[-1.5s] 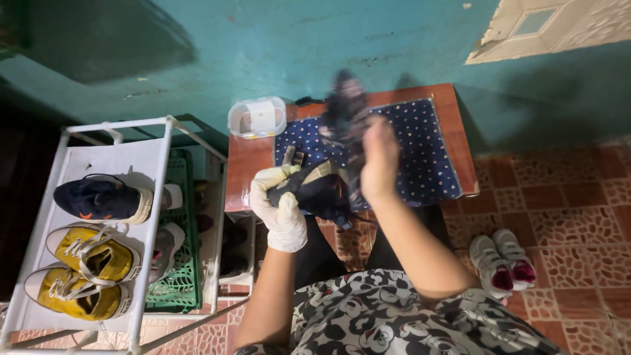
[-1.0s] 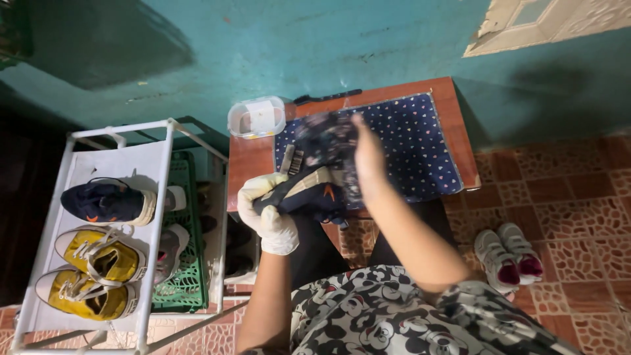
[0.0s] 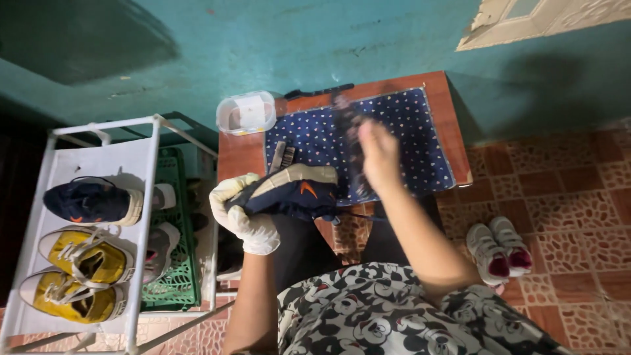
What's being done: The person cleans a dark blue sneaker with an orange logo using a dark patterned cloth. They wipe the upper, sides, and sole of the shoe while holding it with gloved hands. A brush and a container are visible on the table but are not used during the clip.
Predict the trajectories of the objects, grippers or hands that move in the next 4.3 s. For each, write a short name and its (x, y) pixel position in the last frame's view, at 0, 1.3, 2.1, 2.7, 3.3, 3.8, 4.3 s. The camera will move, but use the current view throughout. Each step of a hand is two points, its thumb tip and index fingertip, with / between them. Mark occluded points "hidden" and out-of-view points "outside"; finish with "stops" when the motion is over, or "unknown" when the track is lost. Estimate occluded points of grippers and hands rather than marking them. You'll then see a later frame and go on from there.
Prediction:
dark blue sneaker with orange logo: (290, 192) (294, 209) (300, 214) (319, 195) (342, 189) (343, 187) (367, 175)
dark floral cloth: (350, 133) (346, 202) (347, 212) (327, 155) (341, 167) (351, 182) (394, 150)
left hand: (247, 211)/(254, 192) (247, 218)/(255, 206) (277, 233)/(284, 215) (334, 209)/(317, 159) (352, 193)/(339, 175) (347, 188)/(329, 163) (360, 210)/(332, 161)
right hand: (361, 128)/(351, 132) (340, 162)/(340, 175) (350, 171)/(349, 187) (345, 136)/(335, 151) (360, 144)/(352, 172) (328, 172)/(332, 156) (403, 122)/(404, 135)

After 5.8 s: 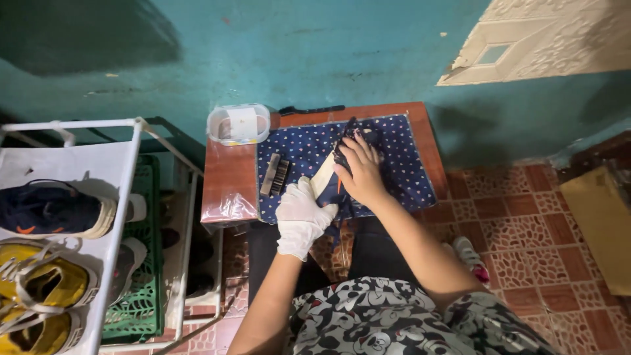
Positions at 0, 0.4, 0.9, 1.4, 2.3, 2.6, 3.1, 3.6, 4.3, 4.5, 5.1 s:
dark floral cloth: (351, 146) (338, 174) (354, 158) (371, 171) (359, 178) (359, 177) (372, 181) (346, 218) (360, 207) (364, 214) (378, 166)
left hand: (335, 209)/(304, 181) (331, 202)/(305, 183) (324, 199)/(308, 183) (327, 196)/(307, 180) (325, 192)/(307, 177) (322, 190)/(303, 177) (323, 194)/(307, 182) (323, 195)/(307, 184) (328, 203)/(304, 182) stops
right hand: (335, 164)/(338, 146) (327, 188)/(324, 178) (343, 168)/(335, 164) (359, 140)/(362, 130) (354, 154)/(351, 147) (354, 157)/(350, 149) (361, 151)/(361, 142) (333, 187)/(318, 182) (345, 182)/(330, 173) (347, 187)/(331, 181) (375, 139)/(366, 131)

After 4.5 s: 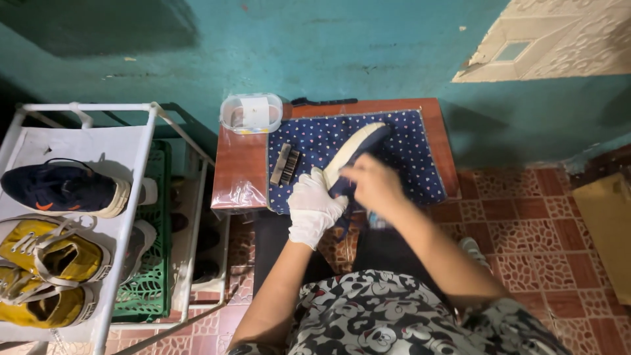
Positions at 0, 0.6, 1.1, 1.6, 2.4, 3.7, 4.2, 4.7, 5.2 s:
dark floral cloth: (375, 209) (392, 161) (395, 164) (446, 166) (417, 137) (420, 167) (429, 195) (411, 198) (422, 202)
left hand: (342, 197)/(316, 173) (340, 199)/(317, 175) (341, 200)/(318, 174) (340, 178)/(328, 174) (357, 197)/(333, 176) (340, 190)/(325, 180) stops
right hand: (359, 182)/(343, 174) (390, 134)/(381, 125) (396, 134)/(388, 123) (450, 133)/(448, 136) (406, 166)/(402, 157) (433, 155)/(438, 153) (431, 172)/(425, 165) (421, 172)/(429, 163) (427, 174)/(430, 172)

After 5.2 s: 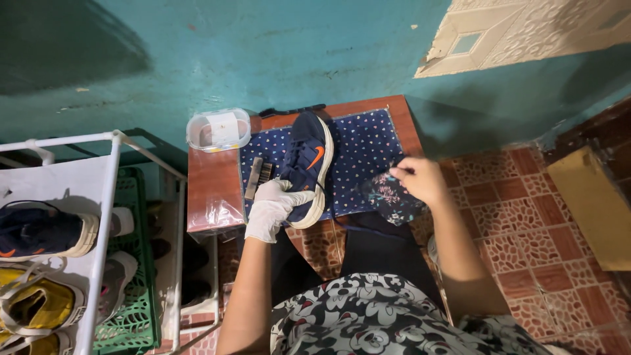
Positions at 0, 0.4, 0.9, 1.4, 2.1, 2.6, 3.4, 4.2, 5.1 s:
dark floral cloth: (392, 195) (374, 155) (386, 180) (382, 190) (383, 191) (382, 195) (349, 147) (337, 152) (331, 216)
right hand: (394, 167)/(396, 166) (398, 156)/(401, 149) (407, 164)/(416, 143) (407, 172)/(396, 165) (402, 169)/(398, 156) (402, 190)/(398, 169) (317, 163)/(313, 149) (322, 134)/(319, 129) (321, 203)/(317, 198)

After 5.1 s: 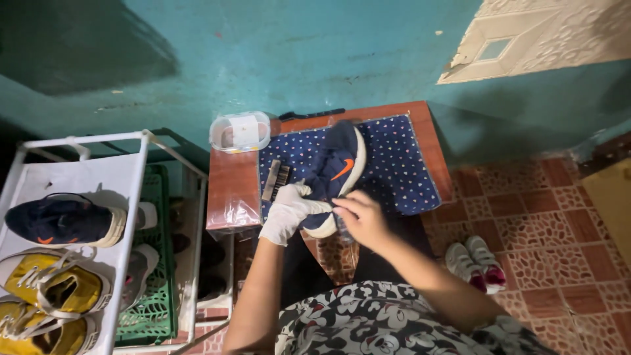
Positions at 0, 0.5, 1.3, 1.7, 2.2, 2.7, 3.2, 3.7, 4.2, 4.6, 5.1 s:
dark blue sneaker with orange logo: (335, 175) (336, 174) (332, 176) (332, 176) (332, 177) (335, 175) (334, 176) (331, 173) (326, 169) stops
dark floral cloth: (345, 221) (346, 221) (360, 249) (375, 205) (387, 196) (358, 196) (343, 212) (371, 255) (413, 183) (350, 168) (347, 146)
left hand: (325, 204)/(314, 194) (324, 200)/(315, 194) (319, 186)/(311, 191) (321, 209)/(321, 196) (323, 201)/(306, 180) (342, 241)/(320, 177) (339, 238)/(321, 178) (355, 233)/(342, 172) (348, 223)/(350, 183) (352, 214)/(333, 188) (350, 212)/(331, 190)
right hand: (335, 207)/(332, 202) (340, 211)/(334, 203) (343, 235)/(336, 235) (337, 203)/(332, 199) (383, 178)/(382, 171) (354, 190)/(355, 183) (341, 202)/(341, 192) (364, 237)/(355, 230) (412, 163)/(415, 155) (343, 158)/(339, 155) (340, 138)/(338, 135)

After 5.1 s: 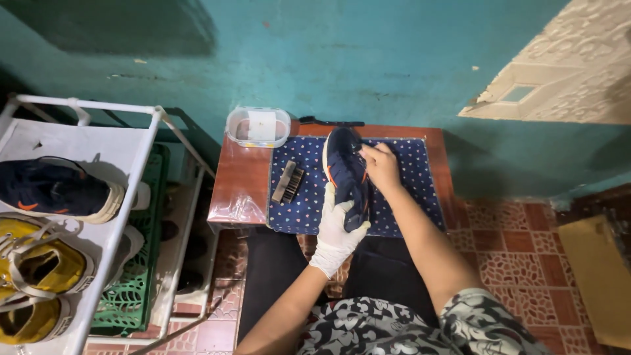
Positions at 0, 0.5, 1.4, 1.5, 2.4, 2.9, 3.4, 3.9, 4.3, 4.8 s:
dark floral cloth: (367, 158) (360, 143) (373, 157) (376, 164) (381, 162) (380, 181) (386, 139) (382, 126) (380, 137) (363, 132)
right hand: (361, 149)/(360, 145) (355, 136)/(357, 130) (334, 167)/(332, 167) (339, 175)/(336, 175) (339, 179)/(337, 183) (343, 173)/(339, 174) (350, 137)/(347, 137) (346, 123)/(339, 124) (373, 120)/(371, 116) (361, 122)/(352, 124)

